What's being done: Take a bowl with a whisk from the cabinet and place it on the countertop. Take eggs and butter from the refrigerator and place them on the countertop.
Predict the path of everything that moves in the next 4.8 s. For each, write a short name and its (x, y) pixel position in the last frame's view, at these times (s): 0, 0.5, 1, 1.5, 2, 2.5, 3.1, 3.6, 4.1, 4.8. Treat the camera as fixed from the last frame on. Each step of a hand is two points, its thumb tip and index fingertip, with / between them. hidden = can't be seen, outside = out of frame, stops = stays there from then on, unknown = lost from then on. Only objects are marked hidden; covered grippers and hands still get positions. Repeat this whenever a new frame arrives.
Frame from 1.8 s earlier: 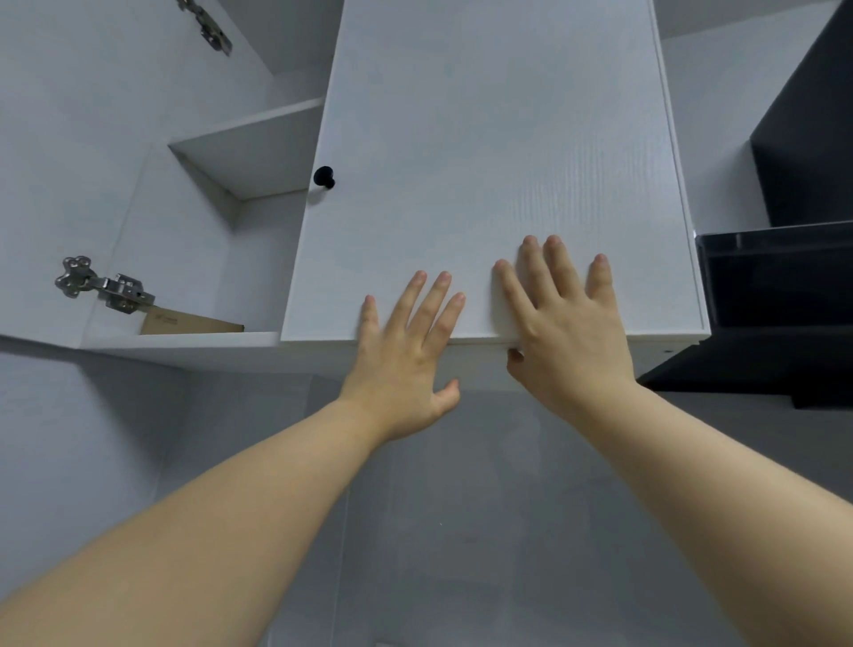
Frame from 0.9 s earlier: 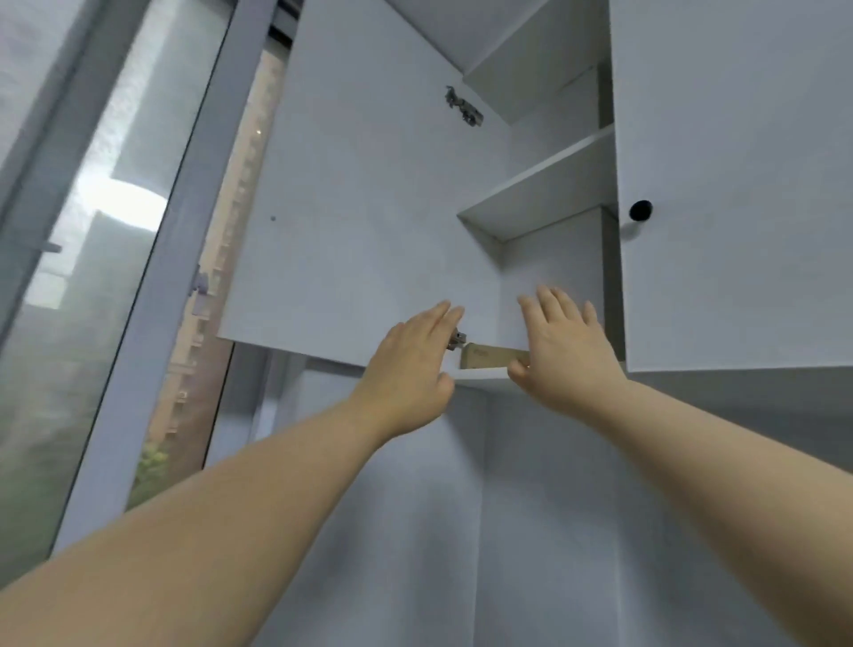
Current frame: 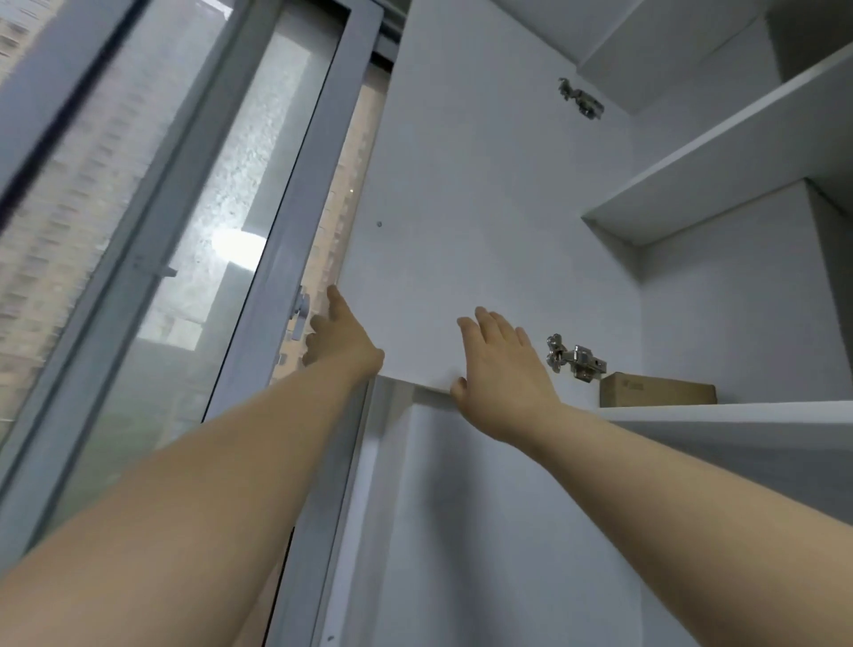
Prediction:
white cabinet door with black knob: (473, 207) (482, 185) (627, 62) (733, 132) (776, 182) (814, 204) (845, 172) (845, 172) (845, 172) hidden
left hand: (370, 354)/(324, 290) (384, 328)/(366, 318) (599, 314)/(580, 295) outside/(813, 322) outside outside outside outside unknown
right hand: (461, 372)/(463, 315) (542, 353)/(530, 288) outside/(799, 219) outside outside outside outside unknown

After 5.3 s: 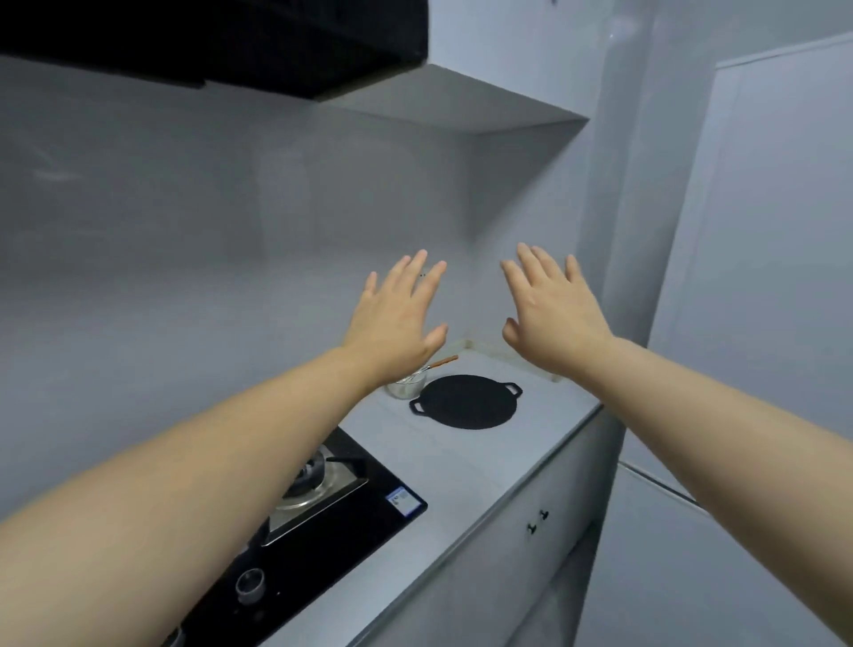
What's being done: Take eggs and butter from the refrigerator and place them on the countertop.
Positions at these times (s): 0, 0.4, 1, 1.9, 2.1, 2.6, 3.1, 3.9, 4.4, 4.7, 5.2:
white upper refrigerator door: (766, 280) (766, 280) (766, 280) (799, 260) (796, 261) (767, 265) (801, 306) outside outside outside outside
left hand: (447, 318)/(441, 255) (569, 304)/(563, 255) (676, 337)/(651, 322) (685, 348)/(668, 341) (679, 350)/(660, 347) (669, 364)/(653, 362) (672, 407)/(649, 413) (637, 460)/(628, 460) (607, 407)/(614, 415) (652, 385)/(662, 392) (769, 369)/(785, 369)
right hand: (510, 313)/(508, 255) (628, 302)/(631, 254) (678, 286)/(659, 268) (650, 288)/(654, 289) (647, 288)/(650, 291) (648, 303)/(665, 308) (644, 328)/(675, 336) (682, 427)/(677, 423) (674, 400)/(703, 385) (739, 358)/(779, 347) outside

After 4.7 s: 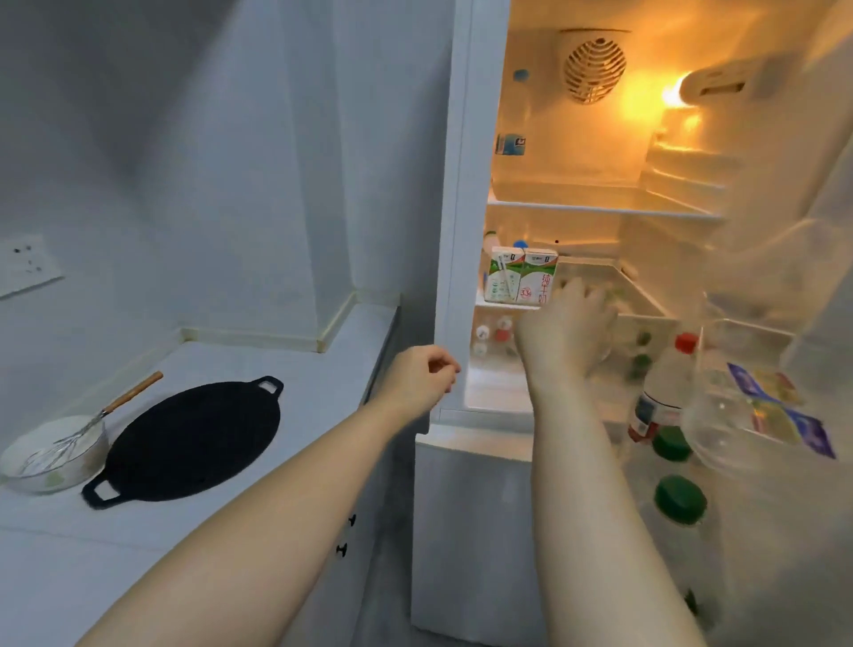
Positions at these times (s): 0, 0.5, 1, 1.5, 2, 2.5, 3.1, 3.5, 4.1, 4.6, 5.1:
white upper refrigerator door: (780, 360) (832, 311) outside stops
yellowish beige egg: hidden hidden hidden hidden hidden hidden hidden (759, 301) (761, 298) (774, 267) (732, 214)
pinkish white egg: hidden hidden hidden hidden hidden hidden hidden hidden (760, 309) (769, 288) (765, 210)
thin clear plastic bag: (760, 287) (760, 287) (726, 248) (707, 263) (707, 263) (714, 267) (713, 277) (708, 277) stops
left hand: (447, 365)/(459, 372) (543, 305)/(560, 304) (703, 235)/(720, 227) (787, 226)/(799, 226) (769, 252)/(776, 259) (756, 280)/(769, 282) (757, 293)/(778, 296) (746, 297)/(780, 307) (753, 295)/(761, 302) (778, 260)/(800, 266) (733, 208)/(746, 198)
right hand: (535, 311)/(568, 288) (635, 282)/(688, 244) (712, 260)/(749, 246) (795, 228)/(812, 215) (793, 215)/(790, 226) (769, 283)/(779, 281) (752, 288)/(775, 304) (747, 294)/(765, 316) (757, 312)/(747, 307) (760, 281)/(768, 289) (745, 208)/(776, 196)

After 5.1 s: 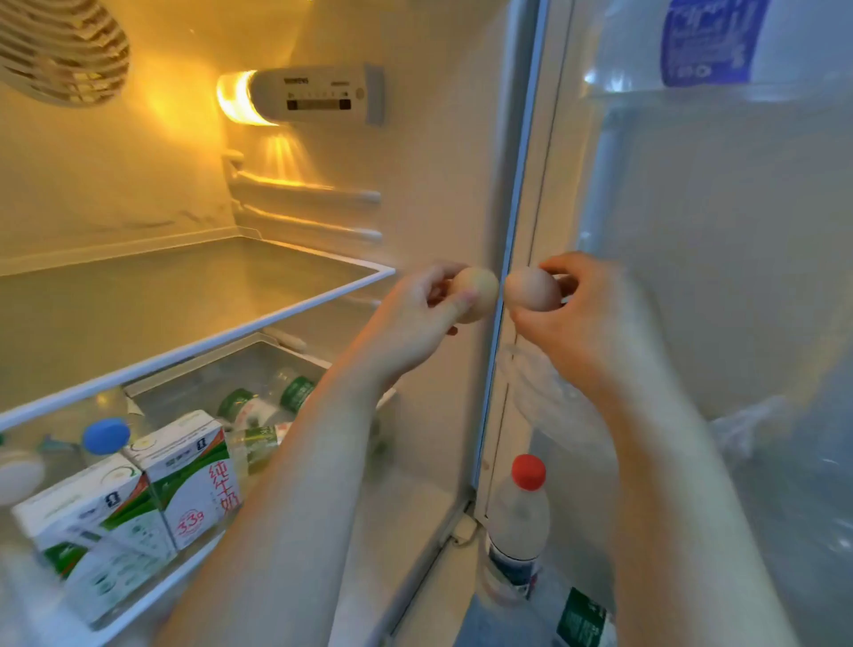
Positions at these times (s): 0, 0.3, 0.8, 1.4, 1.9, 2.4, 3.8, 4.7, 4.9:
yellowish beige egg: (473, 293) (387, 317) outside hidden hidden hidden hidden hidden hidden
pinkish white egg: (532, 291) (436, 304) (316, 606) hidden hidden hidden hidden hidden hidden
left hand: (473, 285)/(478, 269) (388, 316)/(384, 301) (261, 606)/(249, 563) unknown
right hand: (511, 293)/(528, 267) (422, 319)/(438, 271) (318, 603)/(298, 544) unknown

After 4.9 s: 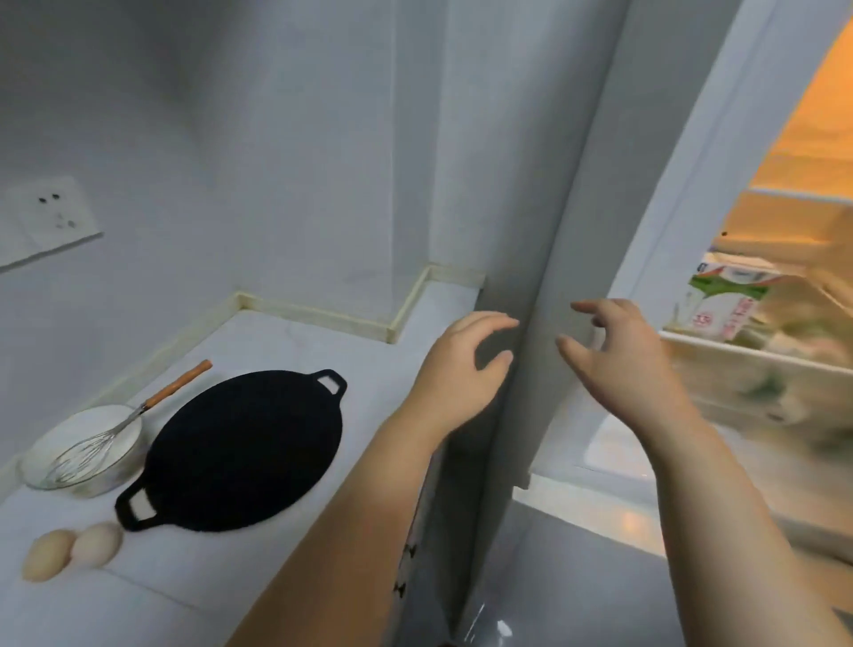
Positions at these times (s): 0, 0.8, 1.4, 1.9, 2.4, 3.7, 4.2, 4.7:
pale cream egg: hidden hidden hidden outside outside outside (756, 339) (554, 415)
light brown egg: hidden hidden hidden hidden hidden outside (841, 354) (606, 429)
left hand: (504, 349)/(517, 320) outside outside outside outside outside (762, 373)/(789, 321) (562, 443)/(575, 398)
right hand: (557, 333)/(570, 298) outside outside outside outside outside (805, 346)/(844, 336) (591, 420)/(605, 442)

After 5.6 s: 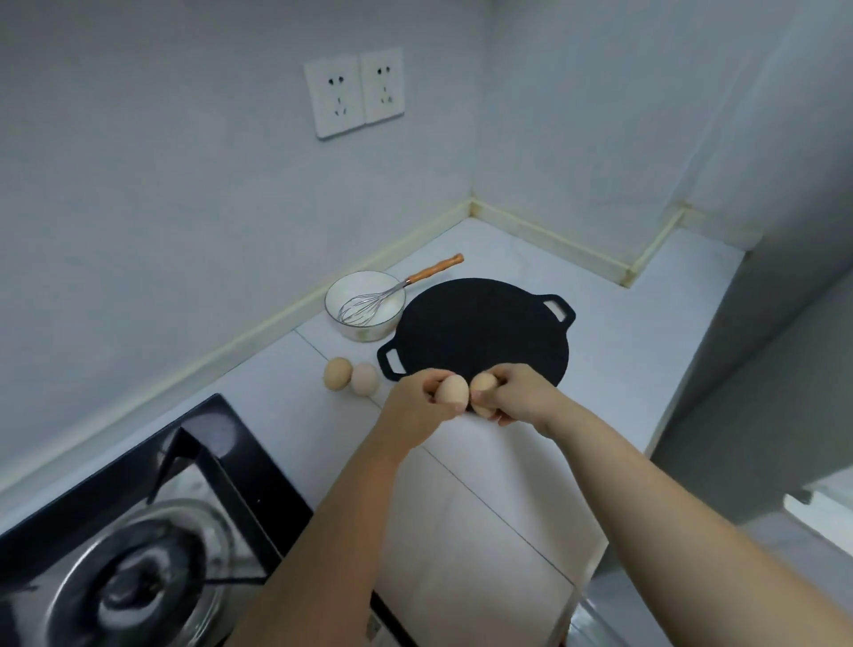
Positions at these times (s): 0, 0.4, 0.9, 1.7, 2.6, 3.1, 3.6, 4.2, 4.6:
yellowish beige egg: (337, 374) (337, 374) (337, 374) (337, 374) (324, 370) (331, 373) (344, 376) (348, 386) (350, 392)
pale cream egg: (452, 394) (388, 407) (377, 408) (378, 400) (372, 401) (372, 401) (372, 401) (372, 401) (381, 406)
light brown egg: (485, 394) (418, 397) (403, 397) (403, 388) (400, 389) hidden hidden (422, 424) (417, 442)
left hand: (463, 401)/(460, 376) (395, 407)/(387, 403) (382, 405)/(375, 405) (392, 400)/(368, 393) (325, 385)/(313, 352) (324, 377)/(326, 354) (340, 378)/(338, 358) (355, 387)/(338, 369) (380, 403)/(337, 375)
right hand: (477, 398)/(476, 388) (416, 393)/(420, 393) (399, 394)/(402, 393) (399, 395)/(409, 374) (397, 388)/(405, 361) (347, 384)/(353, 354) (374, 379)/(364, 355) (405, 368)/(421, 357) (416, 372)/(418, 363)

